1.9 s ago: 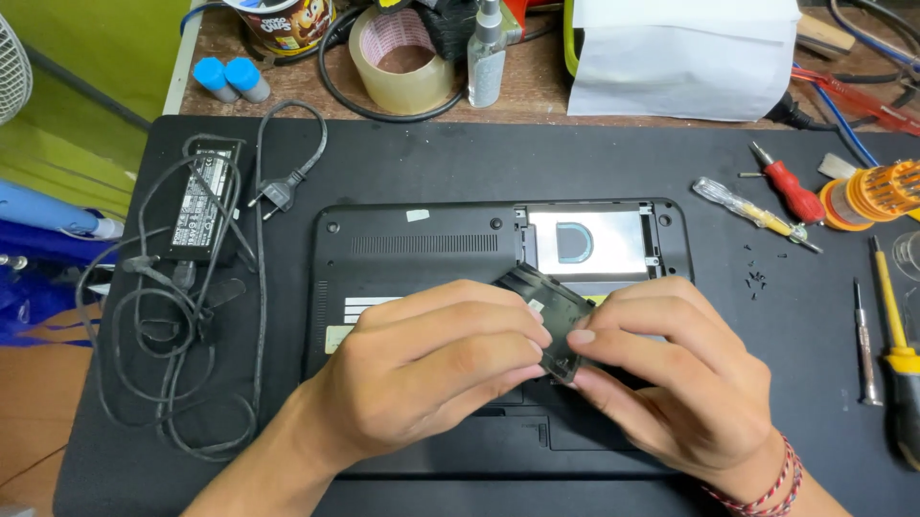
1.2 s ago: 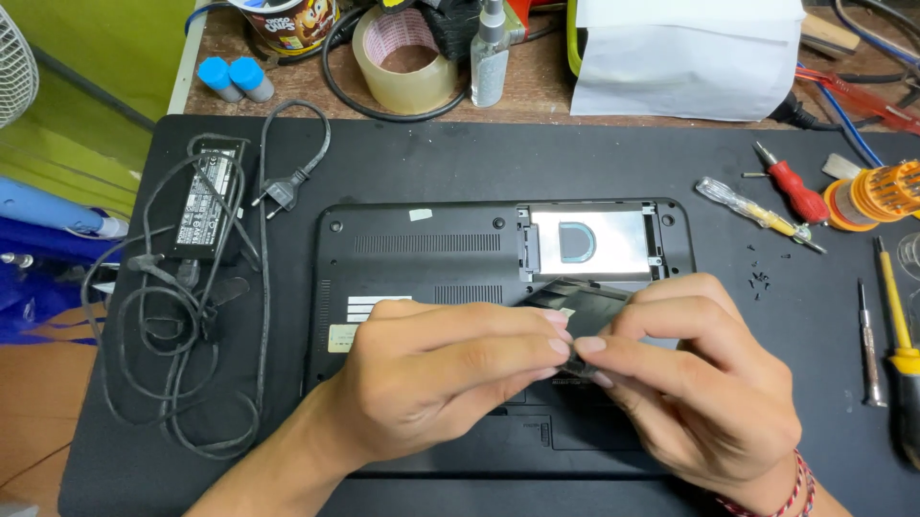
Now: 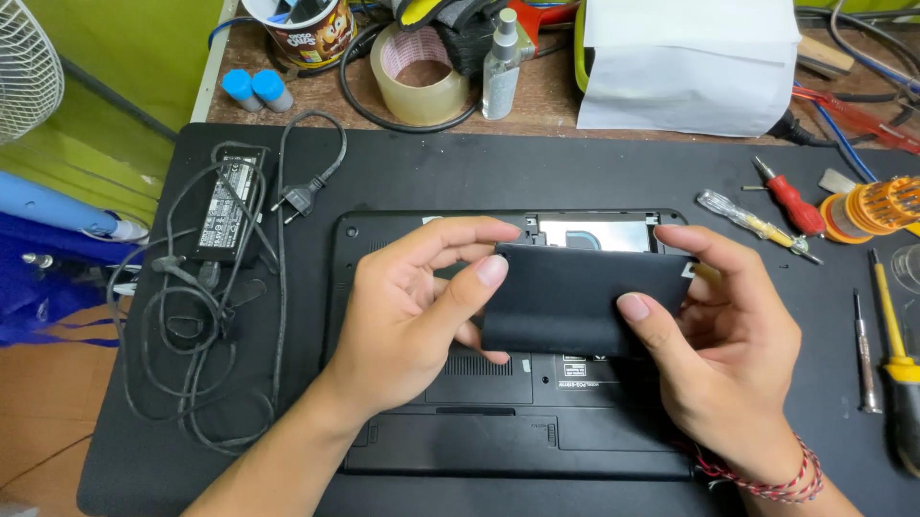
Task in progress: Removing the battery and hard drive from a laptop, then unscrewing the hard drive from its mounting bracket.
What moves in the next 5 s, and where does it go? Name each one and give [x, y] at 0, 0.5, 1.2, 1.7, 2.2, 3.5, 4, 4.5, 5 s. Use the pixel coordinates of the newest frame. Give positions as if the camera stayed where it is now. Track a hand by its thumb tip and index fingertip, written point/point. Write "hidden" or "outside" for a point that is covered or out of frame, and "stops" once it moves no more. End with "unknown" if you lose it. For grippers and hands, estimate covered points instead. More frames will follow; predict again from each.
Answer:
black plastic drive bay cover: [582, 302] [681, 270] [809, 216] [796, 215] [790, 217] [708, 167] [517, 177] [435, 162] [452, 169]
left hand: [499, 269]/[517, 237] [496, 265]/[519, 234] [495, 243]/[505, 267] [549, 305]/[551, 215] [564, 314]/[560, 232] [552, 294]/[548, 223] [444, 172]/[437, 149] [387, 151]/[376, 131] [397, 154]/[384, 131]
right hand: [630, 296]/[665, 235] [765, 229]/[776, 186] outside/[872, 154] outside/[883, 151] outside/[873, 154] [800, 179]/[804, 158] [586, 151]/[586, 120] [661, 150]/[662, 124] outside

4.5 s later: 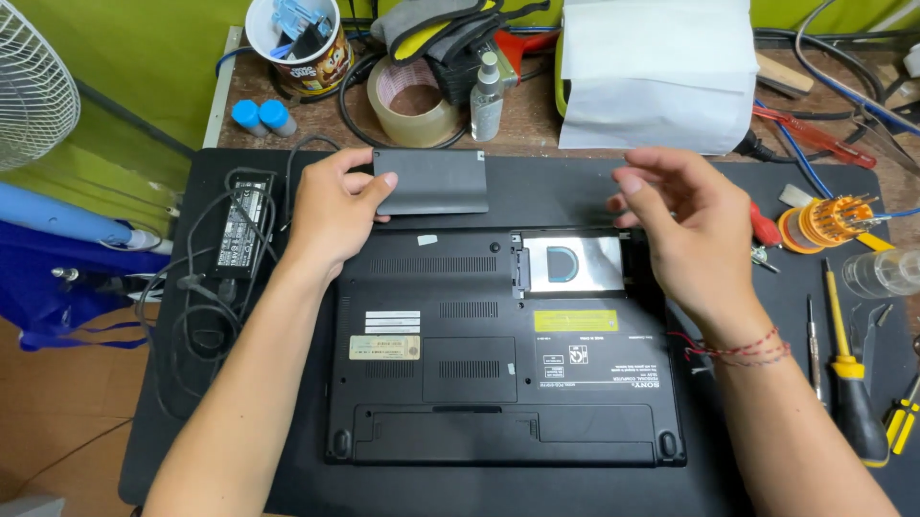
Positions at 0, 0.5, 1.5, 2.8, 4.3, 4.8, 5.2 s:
red-handled screwdriver: [763, 225] [763, 225] [763, 225] [753, 204] [608, 254] [583, 236] [575, 234]
small metal screwdriver bit: [722, 201] [722, 201] [722, 201] [722, 201] [722, 201] [699, 214] [675, 228]
left hand: [387, 174]/[376, 154] [395, 177]/[383, 156] [605, 230]/[604, 237] [569, 217]/[571, 215] [612, 264]/[610, 257] [586, 248]/[593, 232] [579, 247]/[583, 226]
right hand: [627, 178]/[628, 154] outside [827, 350]/[843, 360] [766, 228]/[770, 223] [788, 210]/[777, 214] [755, 213]/[749, 215] [719, 197]/[724, 197]

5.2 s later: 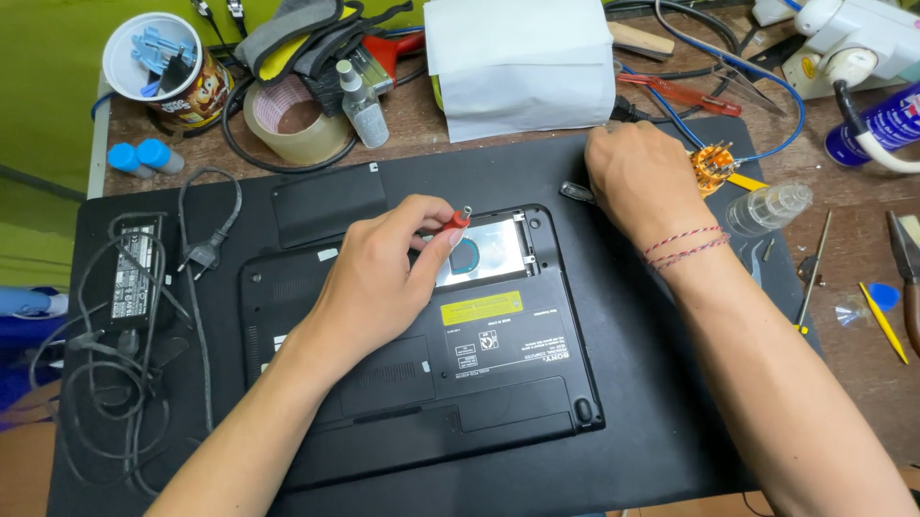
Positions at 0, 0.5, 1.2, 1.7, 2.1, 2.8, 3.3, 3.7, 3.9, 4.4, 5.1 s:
red-handled screwdriver: [453, 224] [432, 267] [440, 264] [473, 224] [506, 202] [591, 197] [554, 216] [549, 219] [547, 222] [547, 225] [541, 229]
small metal screwdriver bit: [553, 202] [502, 230] [483, 193] [466, 162] [460, 166] [551, 235] hidden hidden hidden hidden hidden
left hand: [452, 235]/[455, 215] [451, 270]/[454, 258] [452, 266]/[461, 248] [471, 208]/[468, 145] [462, 208]/[454, 152] [498, 273]/[507, 220] [516, 316]/[518, 243] stops
right hand: [606, 165]/[611, 163] [516, 241]/[503, 233] [488, 296]/[490, 190] [489, 264]/[485, 230] [533, 226]/[514, 207] [619, 170]/[605, 169] [561, 205]/[559, 193] [556, 209]/[552, 198] [551, 213]/[550, 201] [530, 238]/[553, 206] [540, 228]/[547, 218]

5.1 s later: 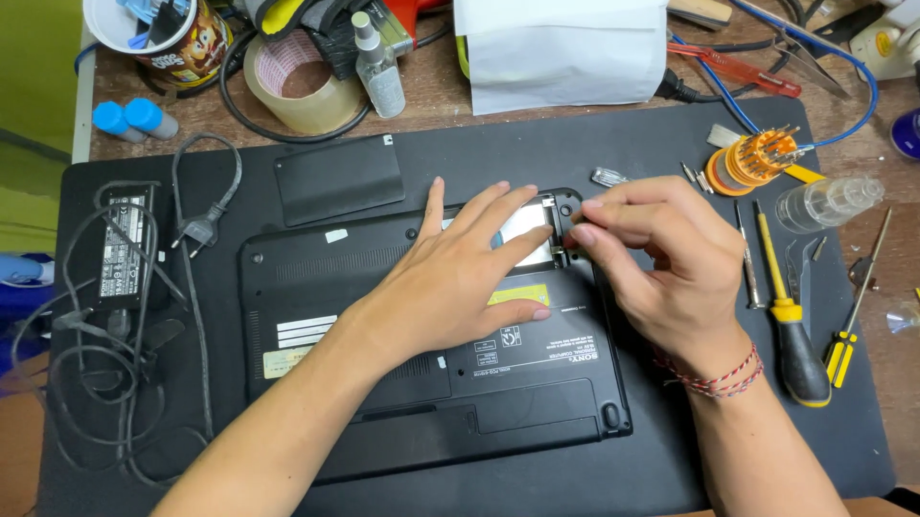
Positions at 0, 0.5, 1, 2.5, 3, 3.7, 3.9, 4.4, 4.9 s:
right hand: [582, 222]/[592, 212] [566, 239]/[585, 207] [602, 215]/[587, 202] [574, 227]/[594, 199] [590, 219]/[603, 174] [593, 210]/[595, 190] [599, 210]/[590, 179] [576, 228]/[592, 198] [590, 222]/[592, 202]

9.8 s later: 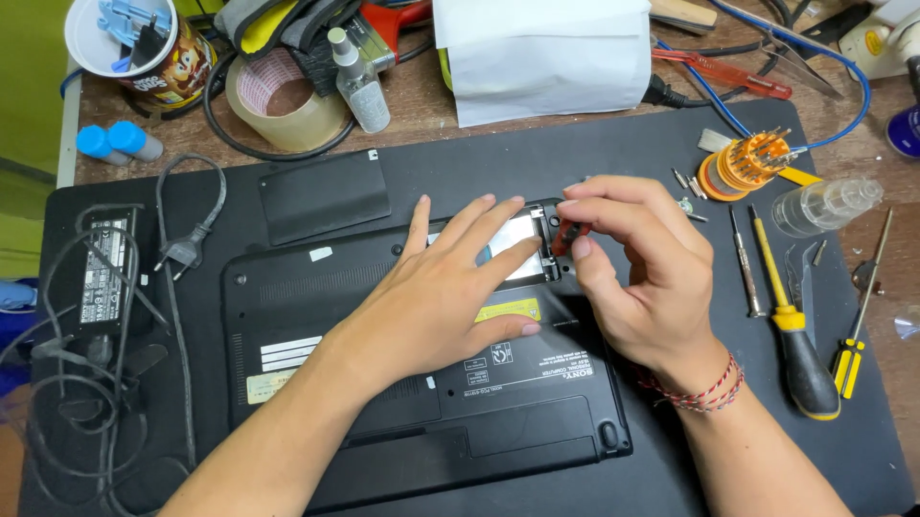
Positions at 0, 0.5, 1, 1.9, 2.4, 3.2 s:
right hand: [586, 231]/[568, 210] [552, 242]/[561, 217] [574, 225]/[586, 182] [578, 224]/[574, 194] [585, 224]/[577, 198] [591, 233]/[567, 213]

